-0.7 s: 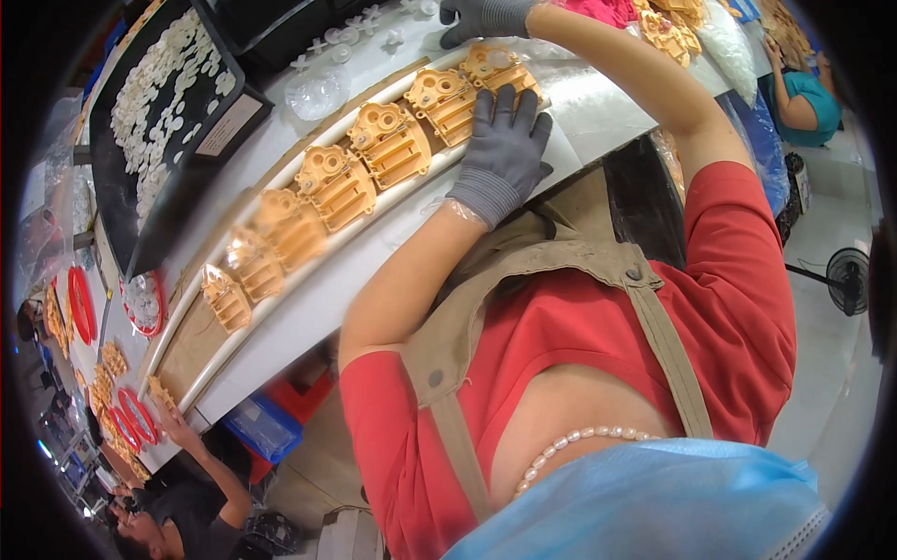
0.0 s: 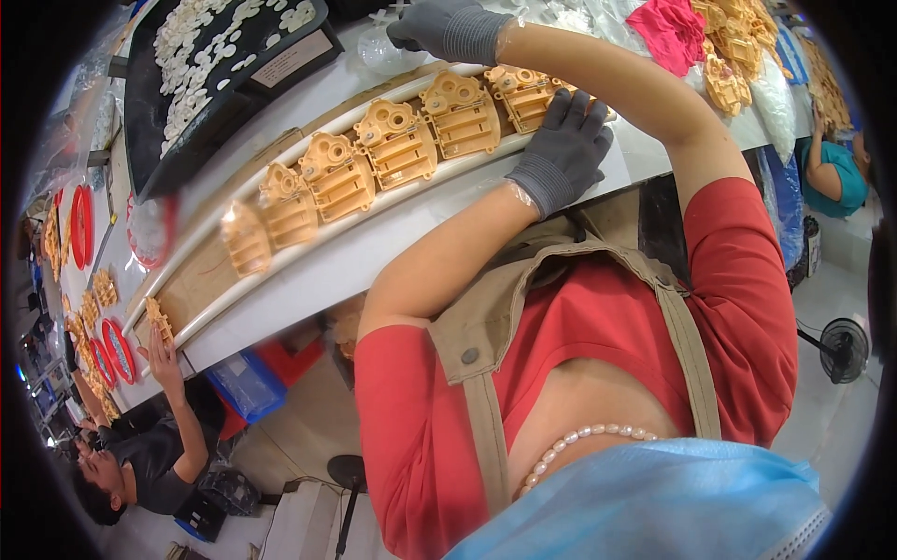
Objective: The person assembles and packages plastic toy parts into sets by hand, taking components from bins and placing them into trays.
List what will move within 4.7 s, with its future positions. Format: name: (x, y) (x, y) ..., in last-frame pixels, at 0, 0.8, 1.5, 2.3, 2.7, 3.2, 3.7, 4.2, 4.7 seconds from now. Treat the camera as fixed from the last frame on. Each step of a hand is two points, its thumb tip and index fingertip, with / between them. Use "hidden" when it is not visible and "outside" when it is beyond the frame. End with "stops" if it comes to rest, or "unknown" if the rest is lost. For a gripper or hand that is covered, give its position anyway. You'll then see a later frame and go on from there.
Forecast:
small white plastic gear: (397, 38) (524, 59) hidden hidden hidden hidden hidden hidden hidden
left hand: (598, 170)/(605, 129) (598, 167)/(606, 128) (599, 168)/(607, 129) (597, 169)/(605, 129) (597, 168)/(605, 129) (598, 167)/(606, 128) (599, 166)/(607, 126) (598, 173)/(610, 133) (530, 162)/(536, 121)
right hand: (428, 32)/(432, 34) (530, 52)/(523, 46) (505, 24)/(509, 20) (536, 10)/(529, 2) (537, 20)/(523, 4) (547, 56)/(522, 35) (540, 56)/(524, 40) outside (468, 8)/(466, 1)

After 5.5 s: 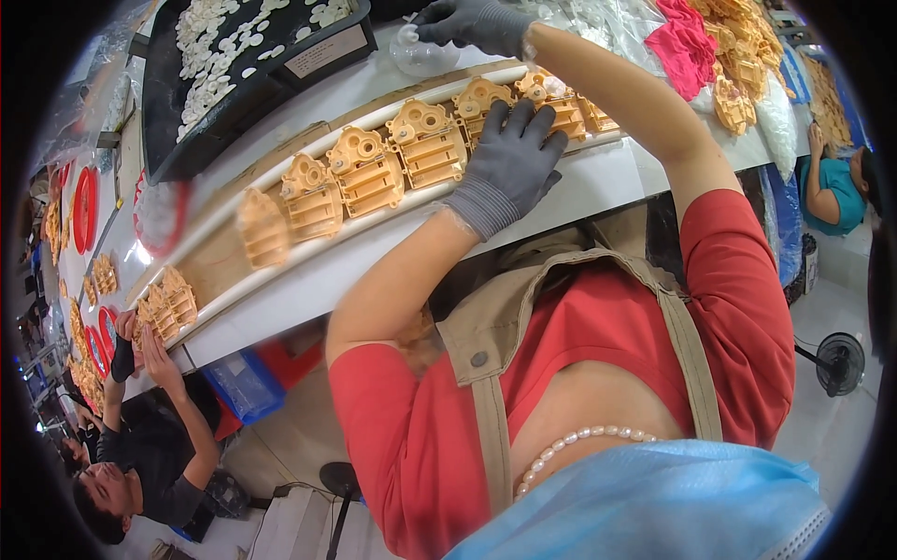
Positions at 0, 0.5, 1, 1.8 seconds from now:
small white plastic gear: (408, 35) (493, 92) (488, 98) (495, 97)
right hand: (418, 31)/(419, 31) (508, 82)/(502, 79) (500, 87)/(498, 80) (499, 35)/(497, 27)

